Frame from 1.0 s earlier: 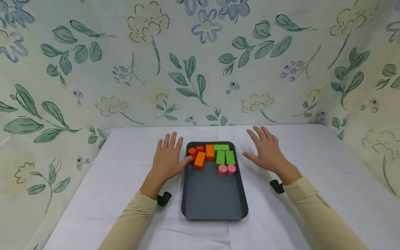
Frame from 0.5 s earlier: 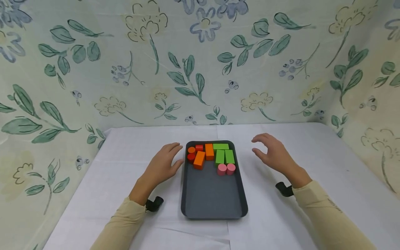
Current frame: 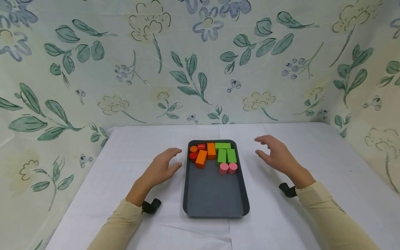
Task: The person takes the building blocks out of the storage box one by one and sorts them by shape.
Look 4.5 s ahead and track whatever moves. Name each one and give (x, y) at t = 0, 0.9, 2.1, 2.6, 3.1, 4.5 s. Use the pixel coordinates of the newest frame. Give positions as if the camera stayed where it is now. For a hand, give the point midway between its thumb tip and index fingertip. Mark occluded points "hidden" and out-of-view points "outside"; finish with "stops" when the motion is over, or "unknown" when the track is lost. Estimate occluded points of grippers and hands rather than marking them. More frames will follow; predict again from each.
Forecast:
left hand: (185, 158) (193, 161) stops
right hand: (260, 147) (255, 148) (236, 144) (219, 146) (210, 151) (204, 154)

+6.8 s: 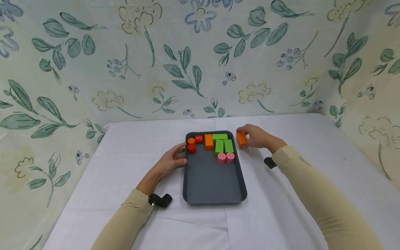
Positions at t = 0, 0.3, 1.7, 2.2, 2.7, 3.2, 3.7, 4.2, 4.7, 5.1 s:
orange rectangular block: (209, 142) (209, 142) (209, 142) (209, 142) (209, 142) (209, 142) (208, 143) (208, 145) (208, 140) (230, 124)
right hand: (243, 139) (241, 139) (240, 132) (232, 131) (217, 135) (211, 139) (210, 142) (210, 145) (210, 138) (231, 124)

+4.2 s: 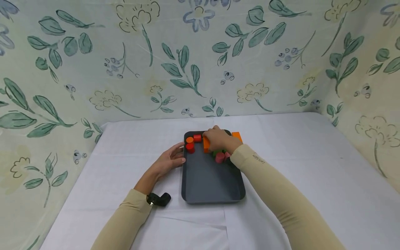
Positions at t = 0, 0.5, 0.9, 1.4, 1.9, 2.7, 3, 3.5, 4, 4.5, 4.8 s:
orange rectangular block: (206, 144) (206, 139) (229, 124) (251, 129) (254, 134) (244, 138) stops
right hand: (209, 144) (208, 138) (230, 123) (253, 129) (256, 134) (246, 138) (246, 139) (246, 130) (234, 137) (219, 144) (218, 145)

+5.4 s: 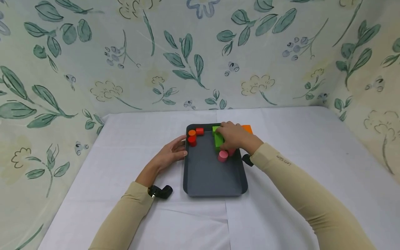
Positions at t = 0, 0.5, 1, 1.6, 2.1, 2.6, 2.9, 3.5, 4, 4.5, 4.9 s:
green rectangular block: (219, 141) (217, 141) (224, 133) (254, 123) (261, 127) (260, 130) (257, 131) stops
right hand: (221, 141) (219, 141) (226, 133) (256, 124) (265, 127) (263, 130) (260, 131) (257, 132) (257, 132) (250, 125) (241, 127)

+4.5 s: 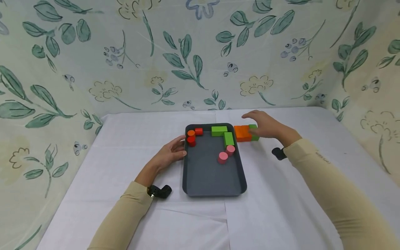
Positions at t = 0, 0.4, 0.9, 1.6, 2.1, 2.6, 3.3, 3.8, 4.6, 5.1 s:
green rectangular block: (228, 139) (228, 139) (228, 139) (228, 140) (227, 141) (227, 141) (227, 140) (234, 129) (257, 121) (271, 126)
right hand: (249, 125) (240, 127) (232, 131) (228, 142) (229, 141) (229, 142) (228, 139) (237, 130) (259, 122) (272, 128)

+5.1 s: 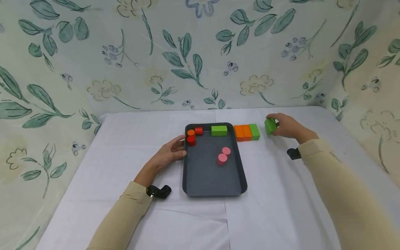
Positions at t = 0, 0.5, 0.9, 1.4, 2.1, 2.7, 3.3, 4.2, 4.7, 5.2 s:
green rectangular block: (271, 126) (266, 130) (263, 131) stops
right hand: (272, 127) (270, 130) (266, 131) (263, 132) (262, 123) (232, 130) (223, 135) stops

